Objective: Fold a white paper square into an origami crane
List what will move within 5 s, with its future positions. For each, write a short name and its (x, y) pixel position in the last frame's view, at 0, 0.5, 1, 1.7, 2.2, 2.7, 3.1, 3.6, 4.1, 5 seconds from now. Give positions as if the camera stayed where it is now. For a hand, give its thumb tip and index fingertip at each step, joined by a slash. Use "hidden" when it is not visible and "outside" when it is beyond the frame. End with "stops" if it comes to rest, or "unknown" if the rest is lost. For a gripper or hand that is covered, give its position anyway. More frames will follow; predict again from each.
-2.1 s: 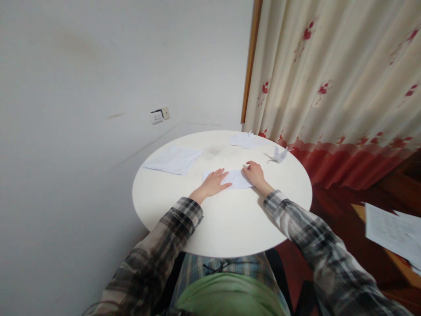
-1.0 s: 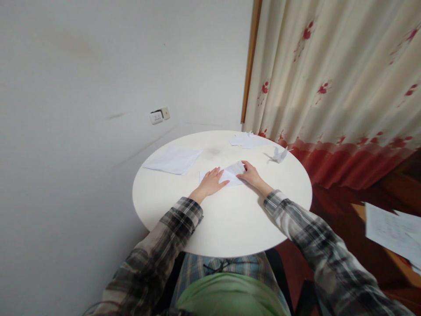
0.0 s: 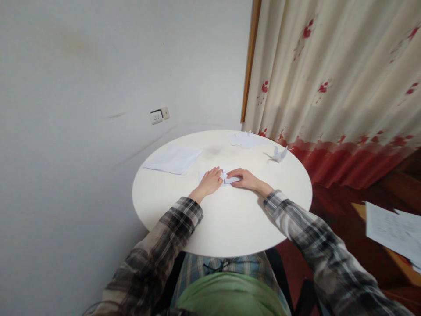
folded white origami paper: (224, 178) (224, 179) (224, 179) (224, 180) (223, 181) (223, 181) (223, 181) (223, 181) (222, 180) (224, 169)
left hand: (221, 178)/(222, 170) (225, 178)/(224, 171) (231, 187)/(224, 171) (228, 179)/(225, 173) (223, 178)/(225, 173) (223, 177)/(224, 171) (224, 178)/(227, 177) (224, 178)/(227, 178) (228, 181)/(230, 178) (221, 180)/(227, 179)
right hand: (233, 184)/(227, 179) (232, 183)/(227, 180) (233, 183)/(227, 179) (233, 180)/(229, 178) (231, 184)/(227, 177) (232, 191)/(225, 174) (230, 190)/(226, 174) (237, 166)/(232, 162) (243, 161)/(236, 162) (246, 160)/(242, 161)

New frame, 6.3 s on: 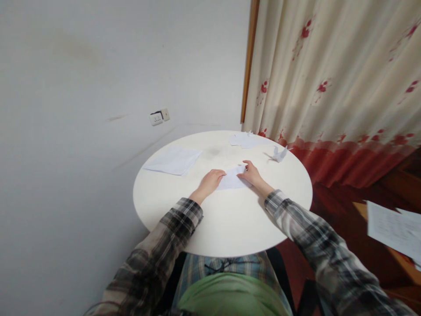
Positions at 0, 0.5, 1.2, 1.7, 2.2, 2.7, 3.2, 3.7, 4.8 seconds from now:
left hand: (223, 177)/(226, 175) (226, 179)/(225, 171) (219, 176)/(223, 171) (225, 179)/(224, 171) (226, 180)/(227, 172) (230, 187)/(228, 174) (230, 187)/(228, 174) (230, 184)/(228, 174) (229, 184)/(227, 174)
right hand: (238, 176)/(243, 162) (236, 177)/(235, 164) (235, 184)/(228, 180) (231, 184)/(228, 182) (231, 184)/(228, 182) (232, 183)/(231, 182) (233, 182)/(229, 180) stops

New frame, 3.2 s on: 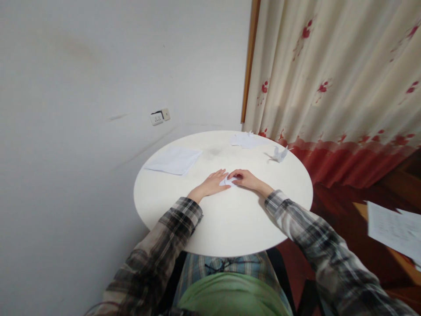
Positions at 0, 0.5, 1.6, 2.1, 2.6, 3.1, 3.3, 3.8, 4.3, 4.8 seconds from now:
right hand: (234, 182)/(229, 180) (232, 183)/(228, 180) (232, 184)/(227, 180) (231, 183)/(227, 179) (235, 178)/(230, 177) (234, 178)/(230, 177) (232, 181)/(229, 177) (231, 188)/(226, 179) (234, 190)/(227, 178) (233, 179)/(231, 171)

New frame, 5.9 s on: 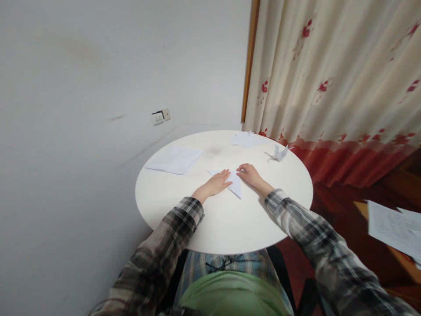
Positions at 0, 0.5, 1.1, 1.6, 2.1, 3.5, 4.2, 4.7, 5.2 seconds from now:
folded white origami paper: (231, 182) (230, 180) (230, 179) (230, 180) (230, 181) (232, 185) (228, 176) (228, 177) (231, 171)
left hand: (231, 183)/(230, 173) (231, 183)/(220, 169) unknown
right hand: (237, 174)/(237, 172) (237, 174)/(237, 172) (238, 174)/(238, 172) (238, 174)/(238, 172) (238, 175)/(239, 173) (235, 173)/(235, 167) (232, 173)/(234, 177) (234, 171)/(237, 177) (240, 165)/(240, 171)

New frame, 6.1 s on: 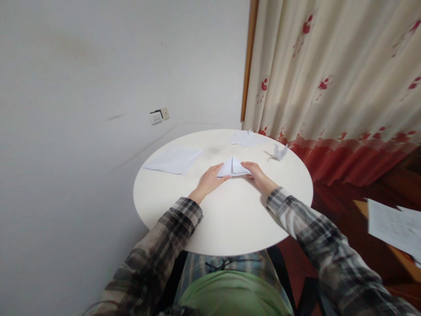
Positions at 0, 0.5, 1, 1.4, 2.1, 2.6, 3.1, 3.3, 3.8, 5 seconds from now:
folded white origami paper: (232, 169) (232, 169) (232, 174) (231, 174) (226, 171) (228, 170) (226, 171) (226, 173) (225, 176) (229, 177)
left hand: (229, 177)/(223, 164) (227, 176)/(224, 163) (224, 178)/(228, 163) (217, 177)/(227, 166) (216, 173)/(222, 163) (218, 172)/(223, 160) (219, 166)/(222, 160) (218, 166)/(221, 161) (218, 167)/(222, 163) (219, 177)/(227, 169)
right hand: (241, 162)/(243, 169) (240, 163)/(241, 168) (234, 171)/(234, 168) (236, 166)/(229, 167) (230, 178)/(228, 170) (231, 174)/(229, 166) (233, 174)/(231, 166) (234, 174)/(232, 166) (239, 173)/(233, 164) (239, 173)/(234, 162)

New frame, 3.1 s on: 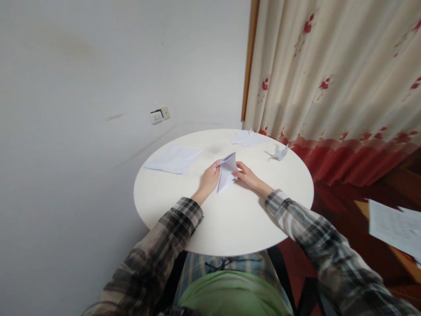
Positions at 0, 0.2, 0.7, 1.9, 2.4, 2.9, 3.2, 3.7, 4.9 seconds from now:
folded white origami paper: (226, 171) (226, 173) (225, 176) (230, 177) (234, 174) (230, 186) stops
left hand: (219, 166)/(222, 160) (218, 166)/(221, 161) (218, 167)/(222, 163) (219, 177)/(227, 169) (225, 169)/(228, 166) (227, 173)/(225, 167) (227, 174)/(224, 171) (227, 173)/(224, 172) (225, 171)/(225, 172)
right hand: (233, 174)/(231, 167) (234, 174)/(232, 166) (239, 173)/(233, 164) (239, 173)/(234, 163) (244, 170)/(239, 161) (241, 178)/(231, 172) (242, 180)/(229, 175) stops

